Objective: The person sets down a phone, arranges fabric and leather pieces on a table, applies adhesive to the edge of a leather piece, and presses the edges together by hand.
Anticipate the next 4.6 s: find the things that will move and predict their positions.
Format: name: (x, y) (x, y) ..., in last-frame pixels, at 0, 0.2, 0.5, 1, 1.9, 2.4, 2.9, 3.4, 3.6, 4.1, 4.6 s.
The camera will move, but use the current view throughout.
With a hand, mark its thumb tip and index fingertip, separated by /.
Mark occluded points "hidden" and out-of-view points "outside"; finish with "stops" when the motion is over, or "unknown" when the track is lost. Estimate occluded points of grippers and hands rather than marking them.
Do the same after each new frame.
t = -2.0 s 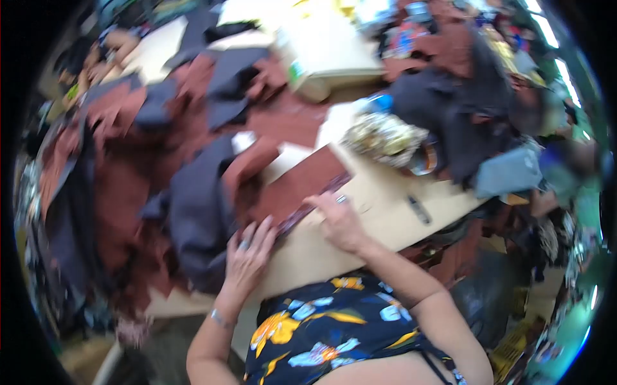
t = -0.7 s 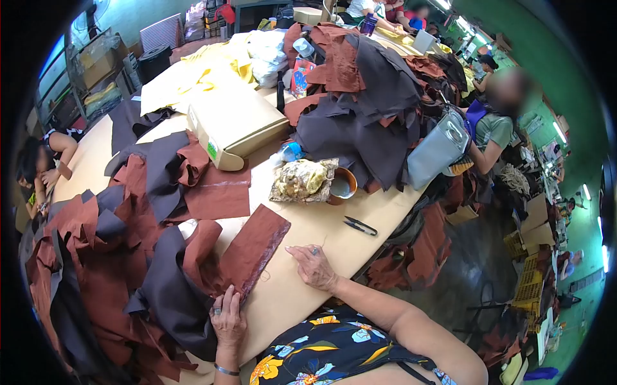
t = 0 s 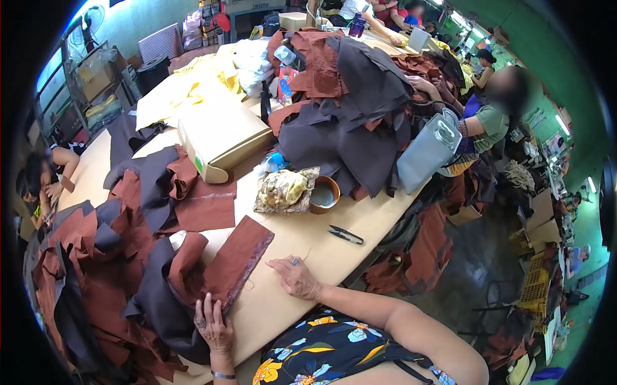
brown and charcoal sewn fabric piece: (178, 284) (178, 284) (178, 284) (178, 284) (178, 284) (176, 289) (182, 295) (204, 316) (196, 292) (191, 295) (179, 301)
left hand: (223, 319)/(216, 302) (219, 318)/(204, 302) (219, 321)/(203, 302) (220, 319)/(204, 303) (220, 324)/(205, 302) (221, 319)/(205, 300) (224, 322)/(219, 313) (253, 320)/(246, 314) (259, 320)/(246, 306) (253, 321)/(249, 318) (184, 307)/(175, 295)
right hand: (281, 278)/(268, 261) (281, 280)/(267, 264) (281, 285)/(264, 268) (281, 288)/(261, 274) (282, 287)/(263, 272) (297, 269)/(282, 258) (295, 257)/(279, 239) (169, 320)/(140, 315) (166, 355)/(147, 361) (148, 254)/(142, 221) (166, 250)/(154, 216)

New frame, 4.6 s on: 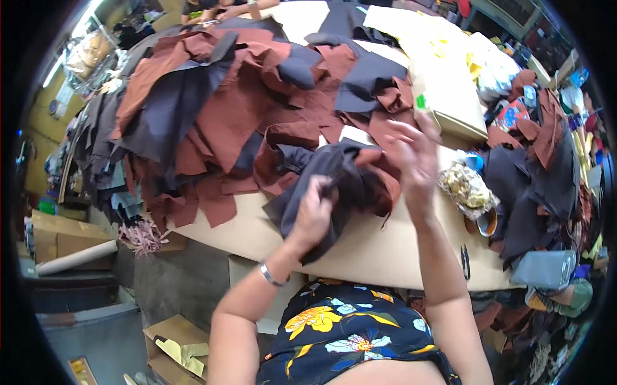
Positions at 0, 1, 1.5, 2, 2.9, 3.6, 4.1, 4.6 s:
brown and charcoal sewn fabric piece: (328, 183) (243, 61) (272, 64) (261, 45) stops
brown and charcoal sewn fabric piece: (551, 135) (551, 135) (551, 135) (551, 135) (560, 158) (512, 155) (356, 159) (340, 188)
left hand: (332, 194)/(332, 176) (202, 76)/(195, 63) (267, 85)/(263, 58) (368, 204)/(359, 182) (362, 204)/(357, 182) unknown
right hand: (398, 143)/(416, 110) (404, 241)/(411, 220) (478, 237)/(488, 220) (558, 186)/(575, 179) (578, 165)/(588, 154) unknown

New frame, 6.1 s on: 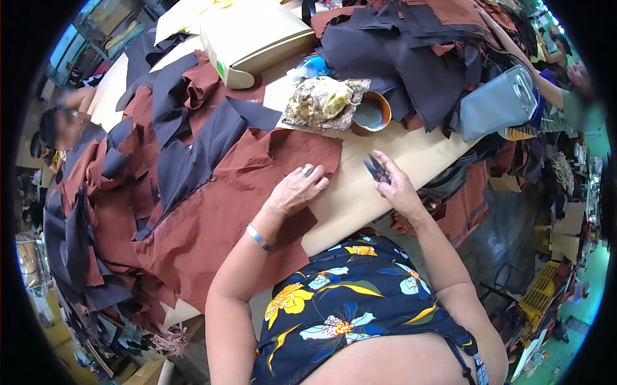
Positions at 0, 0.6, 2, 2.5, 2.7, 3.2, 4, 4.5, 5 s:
brown and charcoal sewn fabric piece: (217, 188) (218, 187) (215, 196) (214, 197) (212, 197) (183, 231) (185, 212) (190, 214) (152, 224)
black thread snips: (377, 170) (343, 169) (406, 164) stops
left hand: (316, 188)/(322, 178) (315, 170)/(321, 143) (280, 250)/(284, 228) (295, 246)/(292, 230) (271, 236)/(270, 225) (132, 242)/(130, 234) (249, 218)/(246, 212) (230, 237)/(229, 223) (171, 231)/(170, 206)
right hand: (379, 184)/(375, 152) (340, 175)/(350, 139) (304, 182)/(285, 161) (302, 160)/(286, 133) (303, 149)/(290, 117) (276, 167)/(246, 141) (283, 201)/(250, 171) (281, 191)/(238, 162) (229, 161)/(199, 151)

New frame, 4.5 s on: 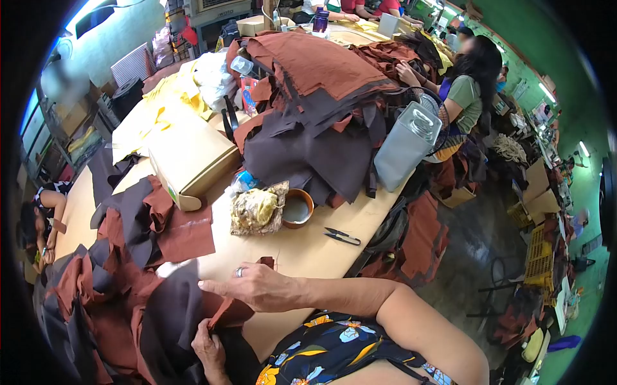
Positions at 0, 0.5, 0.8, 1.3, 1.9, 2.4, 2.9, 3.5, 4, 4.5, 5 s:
brown and charcoal sewn fabric piece: (178, 318) (150, 328) (185, 330) (185, 335) (183, 337) (177, 332) stops
left hand: (214, 333)/(210, 322) (165, 334)/(161, 314) (227, 335)/(219, 315) (259, 340)/(255, 328) (237, 339)/(231, 325) (226, 335)/(227, 318) (227, 340)/(232, 327) (230, 345)/(229, 336) (231, 345)/(229, 335) (232, 331)/(229, 323) (230, 340)/(227, 335)
right hand: (237, 290)/(201, 277) (197, 275)/(174, 271) (265, 267)/(244, 262) (305, 231)/(299, 211) (283, 278)/(265, 268) (280, 279)/(258, 262) (276, 283)/(263, 267) (275, 289)/(259, 276) (264, 310)/(243, 300) (319, 221)/(302, 208) (313, 231)/(301, 222)

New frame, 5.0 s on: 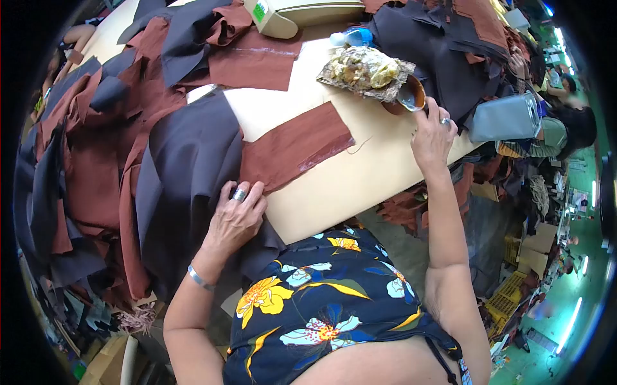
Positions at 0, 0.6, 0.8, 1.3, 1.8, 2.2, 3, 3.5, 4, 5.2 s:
brown and charcoal sewn fabric piece: (193, 178) (191, 180) (190, 180) (190, 185) (191, 186) (191, 187) (190, 186) (178, 201) (177, 221) (165, 177)
left hand: (259, 209)/(258, 201) (259, 210)/(254, 204) (256, 210)/(253, 203) (250, 215)/(251, 206) (248, 219)/(246, 210) (247, 222)/(248, 209) (247, 222)/(249, 207) (235, 215)/(233, 199) (261, 215)/(262, 203) (271, 193)/(273, 167)
right hand: (419, 127)/(414, 111) (319, 184)/(316, 158) (316, 184)/(310, 160) (302, 195)/(296, 170) (286, 202)/(270, 177) (277, 207)/(259, 184) (283, 207)/(267, 190) (267, 160)/(234, 137) (149, 162)/(112, 160) (278, 106)/(264, 72)

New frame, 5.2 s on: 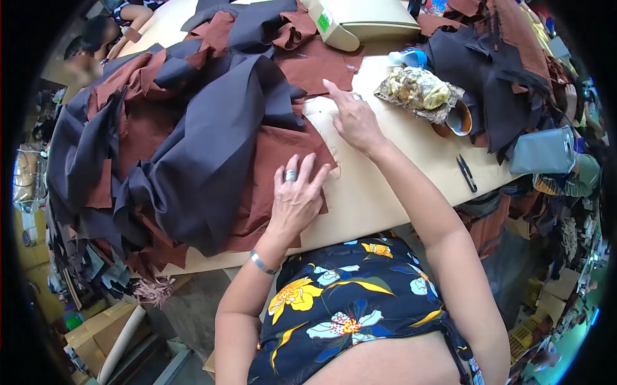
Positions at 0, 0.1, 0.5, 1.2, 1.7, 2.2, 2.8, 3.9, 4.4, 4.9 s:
brown and charcoal sewn fabric piece: (222, 159) (222, 159) (215, 154) (251, 148) (251, 142) (250, 149) (256, 146) (247, 159) (241, 196) (240, 190)
black thread snips: (467, 173) (467, 173) (467, 173) (467, 173) (424, 173) (394, 139) (386, 132) hidden (452, 171) (452, 171)
left hand: (320, 192)/(327, 169) (330, 178)/(335, 158) (267, 189)/(273, 182) (357, 156)/(367, 147) (371, 143)/(381, 132) (362, 142)/(376, 115) (365, 139)/(381, 111) (276, 140)/(272, 122) (303, 190)/(319, 169) (314, 194)/(338, 177)
right hand: (338, 113)/(328, 80) (329, 100)/(316, 69) (332, 88)/(309, 66) (468, 178)/(477, 154) (424, 173)/(417, 152) (395, 146)/(390, 131) (382, 138)/(392, 113) (405, 92)/(388, 57) (400, 140)/(385, 123) (459, 144)/(461, 120)

